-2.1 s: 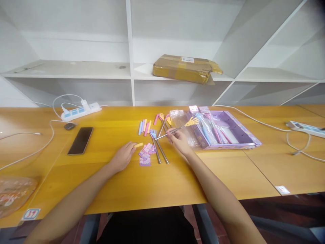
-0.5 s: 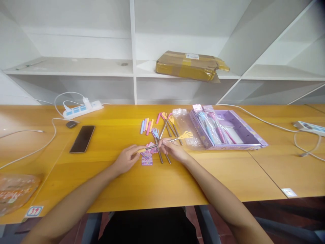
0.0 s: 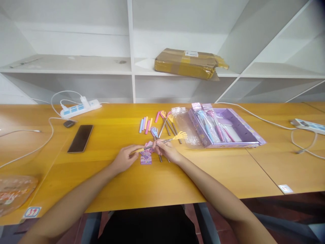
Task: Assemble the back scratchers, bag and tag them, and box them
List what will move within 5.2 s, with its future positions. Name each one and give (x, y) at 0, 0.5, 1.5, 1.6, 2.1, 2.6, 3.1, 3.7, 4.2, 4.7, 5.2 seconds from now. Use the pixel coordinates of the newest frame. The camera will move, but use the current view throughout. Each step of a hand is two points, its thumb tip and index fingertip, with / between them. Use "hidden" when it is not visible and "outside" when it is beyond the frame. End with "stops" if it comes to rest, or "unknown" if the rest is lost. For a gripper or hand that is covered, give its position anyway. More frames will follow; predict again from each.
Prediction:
telescopic back scratcher with yellow claw: (166, 142) (163, 142) (158, 144) (157, 145) (155, 146) (152, 148) (154, 147) (147, 144) (145, 161) (167, 172) (176, 178)
yellow handle grip: (139, 150) (138, 150) (138, 150) (139, 150) (138, 151) (138, 151) (141, 150) (135, 145) (125, 155) (114, 168) (100, 183)
left hand: (139, 152)/(145, 148) (139, 152)/(144, 148) (138, 152)/(145, 147) (138, 152)/(145, 148) (137, 153)/(144, 149) (138, 153)/(145, 150) (141, 152)/(147, 149) (134, 148)/(133, 147) (126, 158)/(127, 162) (82, 168)/(87, 169) (102, 184)/(101, 182)
right hand: (157, 141)/(153, 148) (152, 143)/(149, 151) (170, 131)/(168, 139) (167, 132)/(167, 141) (165, 135)/(164, 143) (163, 136)/(163, 145) (164, 136)/(164, 142) (159, 146)/(158, 142) (162, 161)/(156, 158) (253, 172)/(241, 163) (242, 176)/(241, 166)

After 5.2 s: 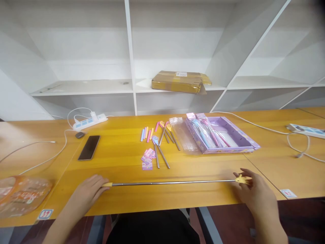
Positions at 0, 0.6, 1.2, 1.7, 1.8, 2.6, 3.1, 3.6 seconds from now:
telescopic back scratcher with yellow claw: (175, 182) (171, 176) (167, 169) (152, 177) (152, 177) (152, 178) (152, 178) (159, 168)
yellow handle grip: (107, 185) (107, 180) (120, 177) (140, 178) (140, 177) (139, 178) (139, 179) (108, 172)
left hand: (108, 186)/(107, 185) (106, 182)/(108, 179) (119, 178)/(122, 174) (140, 178)/(140, 180) (141, 178)/(140, 181) (141, 178)/(137, 184) (141, 180)/(136, 183) (108, 173)/(106, 177)
right hand: (241, 181)/(239, 171) (238, 175)/(235, 172) (213, 164)/(209, 163) (165, 175)/(161, 176) (165, 175)/(161, 177) (163, 176)/(161, 178) (163, 176)/(161, 179) (215, 161)/(210, 164)

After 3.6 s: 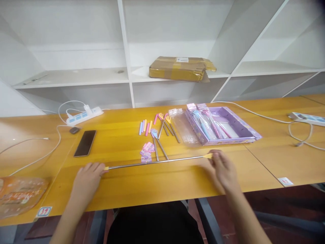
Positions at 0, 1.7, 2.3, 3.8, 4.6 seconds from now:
telescopic back scratcher with yellow claw: (158, 162) (169, 160) (155, 172) (153, 173) (173, 169)
yellow handle grip: (106, 168) (104, 168) (144, 174) (142, 174) (107, 173)
left hand: (105, 170)/(103, 174) (107, 169)/(106, 168) (144, 175)/(141, 177) (139, 175)/(138, 179) (99, 172)/(104, 172)
right hand: (215, 153)/(210, 155) (223, 153)/(227, 147) (168, 170)/(165, 165) (166, 170)/(162, 169) unknown

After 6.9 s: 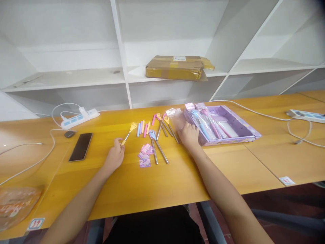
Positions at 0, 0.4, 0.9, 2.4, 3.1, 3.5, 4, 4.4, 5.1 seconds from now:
telescopic back scratcher with yellow claw: (129, 134) (134, 133) (141, 139) (148, 147) (146, 148) (139, 147) (129, 146) (125, 145) (126, 145)
yellow handle grip: (123, 142) (128, 146) (137, 151) hidden hidden (151, 151) (145, 151) (143, 151) (139, 157)
clear plastic bag: (178, 122) (161, 121) (136, 149) (105, 138) (121, 142) (125, 146) (112, 143) (112, 142) (126, 145)
left hand: (123, 144)/(123, 140) (132, 147)/(136, 146) (146, 159)/(147, 160) (117, 141)/(118, 144) (132, 148)/(131, 145) (126, 145)/(127, 146) (131, 147)/(132, 147) (133, 148)/(135, 148) (144, 162)/(147, 162)
right hand: (179, 129)/(185, 123) (169, 129)/(168, 131) (151, 148)/(149, 152) (152, 150)/(151, 151) (151, 153)/(150, 153) (150, 153)/(149, 153) (149, 155)/(150, 156) (149, 155)/(146, 155) (146, 167)/(146, 159)

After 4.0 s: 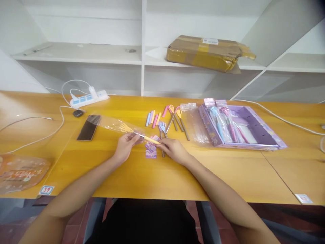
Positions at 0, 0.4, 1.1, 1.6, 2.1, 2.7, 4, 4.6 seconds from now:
telescopic back scratcher with yellow claw: (137, 134) (133, 132) (134, 132) (133, 128) (136, 130) (135, 132) (137, 135) (161, 151)
yellow handle grip: (153, 141) (151, 141) (147, 147) (142, 141) (146, 144) (146, 145) (148, 148) (153, 173)
clear plastic bag: (121, 128) (121, 127) (134, 132) (134, 131) (135, 130) (133, 129) (134, 132) (159, 155)
left hand: (140, 135)/(140, 135) (142, 136)/(143, 136) (152, 152)/(154, 152) (147, 145)/(149, 143) (153, 153)/(152, 154) (155, 156)/(156, 152) (154, 157)/(155, 157) (151, 176)/(153, 181)
right hand: (157, 145)/(157, 147) (158, 146)/(154, 145) (152, 157)/(153, 149) (160, 149)/(155, 140) (156, 157)/(154, 155) (154, 155)/(155, 147) (154, 155)/(150, 148) (160, 143)/(156, 141)

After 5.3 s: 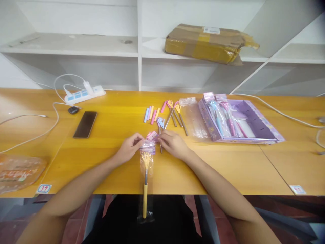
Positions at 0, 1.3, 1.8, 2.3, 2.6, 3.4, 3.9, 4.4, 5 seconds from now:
clear plastic bag: (146, 182) (145, 181) (147, 183) (146, 188) (146, 187) (147, 189) (146, 186) (147, 183) (148, 189)
pink and purple paper tag: (153, 136) (159, 134) (151, 141) (151, 140) (151, 139) (150, 142) (147, 142) (147, 142) (148, 146)
left hand: (145, 140)/(143, 144) (142, 136)/(147, 139) (147, 143)/(145, 142) (147, 142)/(148, 140) (146, 140)/(148, 139) (146, 140)/(148, 140) (143, 136)/(145, 137) (143, 137)/(144, 137) (144, 138)/(147, 138)
right hand: (158, 140)/(157, 142) (162, 133)/(162, 136) (156, 142)/(151, 141) (155, 141)/(153, 138) (155, 142)/(154, 138) (154, 146)/(148, 142) (151, 153)/(143, 144) (153, 150)/(143, 140) (149, 159)/(145, 147)

